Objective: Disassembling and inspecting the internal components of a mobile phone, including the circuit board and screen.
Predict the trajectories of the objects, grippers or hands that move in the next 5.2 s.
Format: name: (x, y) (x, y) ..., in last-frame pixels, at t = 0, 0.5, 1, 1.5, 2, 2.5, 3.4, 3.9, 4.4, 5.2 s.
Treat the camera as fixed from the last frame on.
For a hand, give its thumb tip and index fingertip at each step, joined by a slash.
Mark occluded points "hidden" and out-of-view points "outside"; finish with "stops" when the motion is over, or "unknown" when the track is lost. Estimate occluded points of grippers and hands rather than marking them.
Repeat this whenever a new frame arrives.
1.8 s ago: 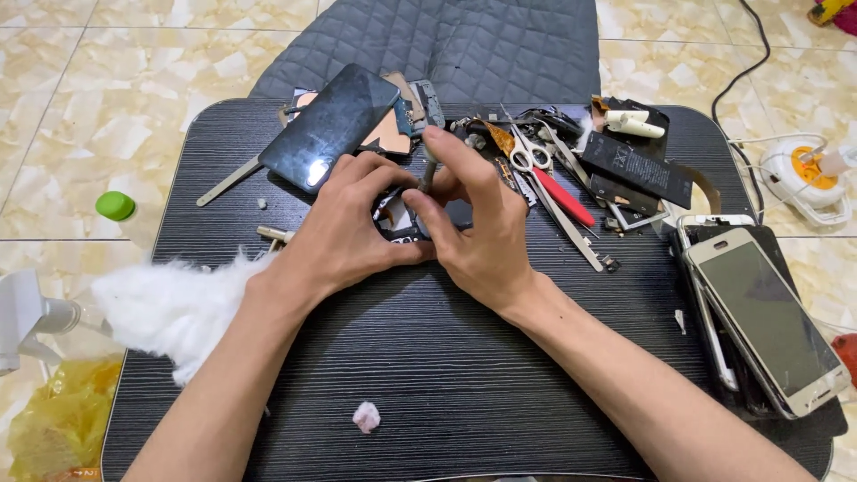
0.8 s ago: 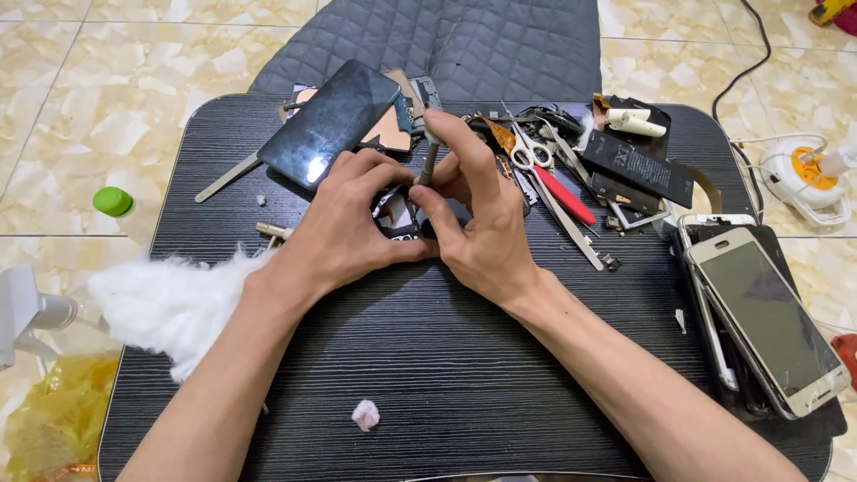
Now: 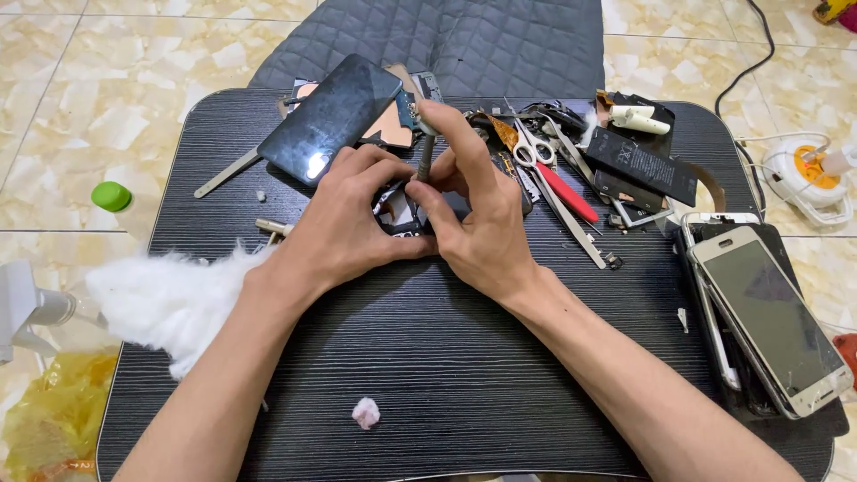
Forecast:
opened black phone chassis: (454, 205) (454, 204) (456, 210) (454, 208) (458, 205) (451, 205) (424, 219) (452, 211) (425, 220) (421, 220)
right hand: (416, 192)/(428, 107) (410, 190)/(429, 108) (421, 194)/(438, 105) (416, 191)/(430, 108) (417, 187)/(446, 98) (411, 195)/(434, 104) (417, 197)/(436, 111) (413, 195)/(430, 112) (414, 188)/(451, 103) (419, 194)/(438, 99)

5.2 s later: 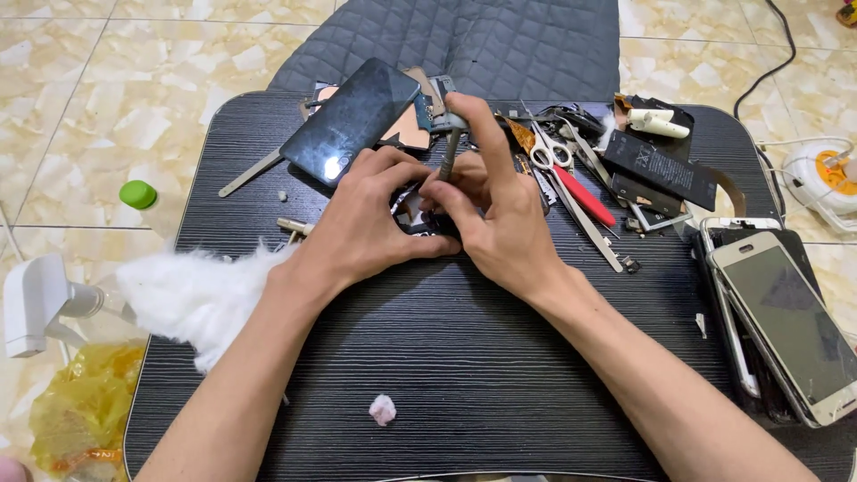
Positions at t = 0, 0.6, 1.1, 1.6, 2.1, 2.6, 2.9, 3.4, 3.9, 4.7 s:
opened black phone chassis: (437, 220) (435, 220) (443, 216) (455, 211) (457, 212) stops
gray precision screwdriver: (449, 157) (452, 163) (458, 160) (499, 136) (516, 136) (513, 139) (510, 141) (515, 140) (516, 139) (504, 135)
left hand: (449, 249)/(437, 182) (446, 246)/(438, 182) (449, 248)/(440, 180) (458, 249)/(438, 179) (434, 198)/(433, 193) (433, 191)/(434, 191) (435, 193)/(431, 182) (444, 231)/(407, 150) (434, 207)/(418, 164) (439, 210)/(417, 159)
right hand: (435, 194)/(457, 99) (439, 199)/(458, 111) (443, 194)/(463, 107) (473, 162)/(543, 76) (493, 155)/(568, 78) (491, 156)/(564, 83) (488, 158)/(559, 85) (494, 156)/(565, 88) (495, 155)/(567, 85) (477, 154)/(559, 76)

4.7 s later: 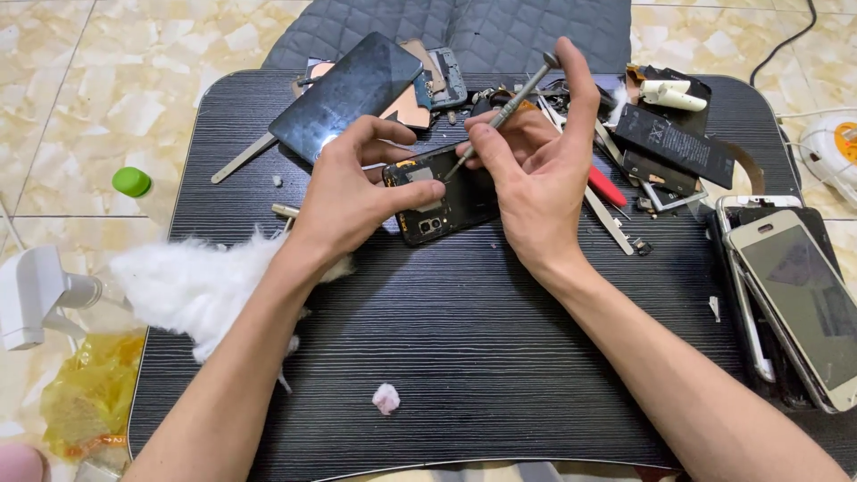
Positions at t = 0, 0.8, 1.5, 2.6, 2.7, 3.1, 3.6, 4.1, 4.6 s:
gray precision screwdriver: (503, 114) (483, 120) (480, 123) (486, 122) (486, 122) (476, 129) (480, 126) stops
left hand: (437, 195)/(413, 142) (438, 194)/(419, 156) stops
right hand: (475, 134)/(561, 47) (466, 132)/(536, 66) (470, 133)/(535, 67) (476, 131)/(538, 75) (477, 132)/(539, 73) (460, 144)/(519, 82) (473, 134)/(529, 79) (474, 135)/(525, 82) (476, 136)/(536, 82)

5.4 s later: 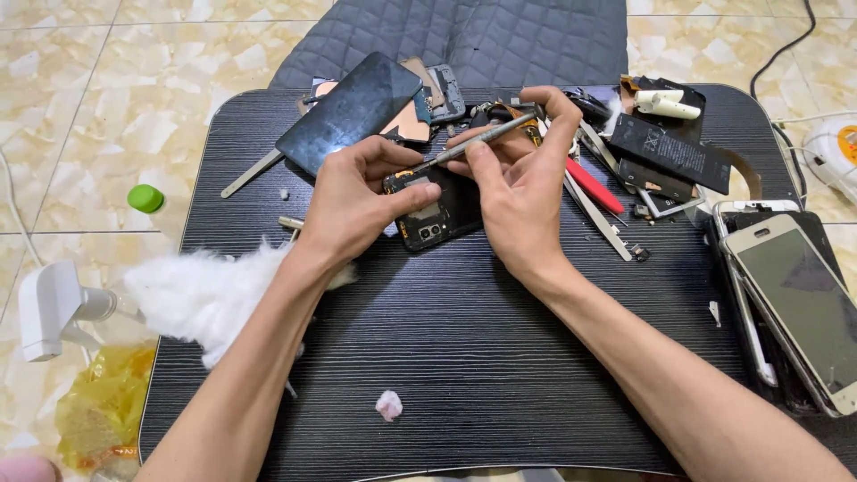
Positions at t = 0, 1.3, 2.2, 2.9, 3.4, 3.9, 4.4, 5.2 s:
opened black phone chassis: (457, 201) (454, 206) (457, 242) (452, 213) (453, 219) (455, 220) (455, 229) (448, 224)
gray precision screwdriver: (479, 139) (513, 146) (480, 197) (500, 196) stops
curved metal tweezers: (596, 214) (596, 214) (596, 214) (581, 195) (573, 184) (588, 186) (489, 165) (509, 169)
left hand: (431, 199)/(421, 164) (407, 168)/(413, 160) (449, 193)/(435, 146) (446, 137)/(431, 144) (461, 143)/(444, 154) (449, 144)/(446, 141) (423, 158)/(431, 143) (448, 139)/(447, 135)
right hand: (471, 148)/(521, 98) (509, 145)/(540, 139) (485, 197)/(490, 189) (539, 149)/(541, 153) (570, 191)/(587, 191) (582, 190)/(594, 191) (491, 170)/(481, 161) (514, 169)/(496, 162)

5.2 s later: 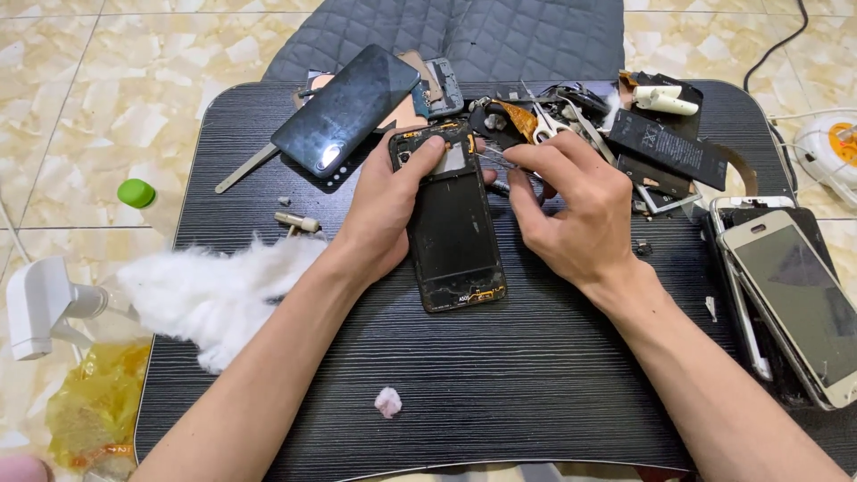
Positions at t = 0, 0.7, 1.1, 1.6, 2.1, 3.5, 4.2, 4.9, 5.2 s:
curved metal tweezers: (510, 163) (497, 161) (489, 164) (485, 160) (484, 160) (498, 162) stops
left hand: (449, 133)/(447, 129) (446, 134)/(439, 145) (447, 132)/(435, 146) (440, 129)/(433, 142) (440, 130)/(431, 143) (443, 134)/(433, 147) (449, 133)/(442, 141) (440, 136)/(431, 147) (444, 135)/(436, 148)
right hand: (514, 163)/(498, 156) (509, 158)/(494, 160) (511, 163)/(489, 170) (505, 160)/(487, 170) (500, 159)/(487, 170) (504, 162)/(491, 155) stops

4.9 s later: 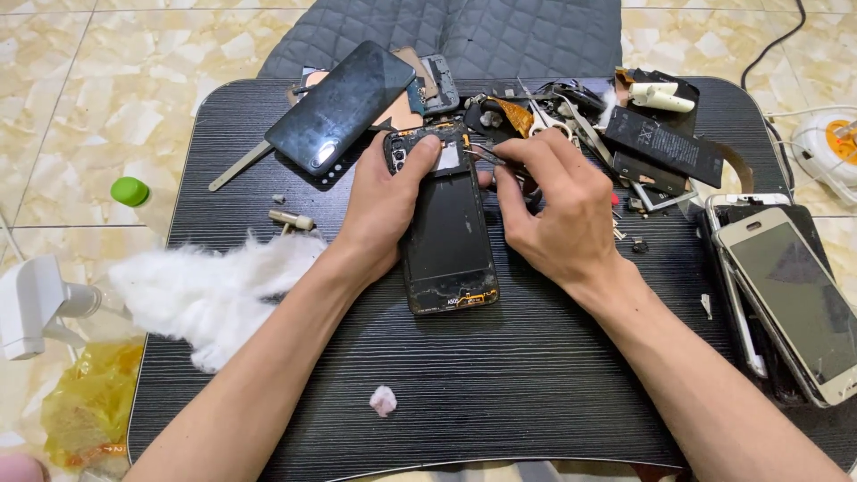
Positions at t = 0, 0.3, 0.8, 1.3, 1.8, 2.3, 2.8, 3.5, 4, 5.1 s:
curved metal tweezers: (498, 159) (495, 155) (502, 146) (515, 140) (514, 151) (497, 142) stops
left hand: (439, 133)/(430, 145) (442, 132)/(435, 146) (460, 127)/(446, 140) (455, 131)/(443, 146) (454, 131)/(442, 144) (458, 132)/(444, 139) (464, 137)/(445, 133) (463, 140)/(450, 142) stops
right hand: (499, 161)/(493, 151) (504, 156)/(494, 152) (510, 149)/(499, 146) (519, 142)/(509, 137) (511, 150)/(502, 140) (504, 145)/(490, 133) (503, 145)/(490, 139) (506, 145)/(490, 142) stops

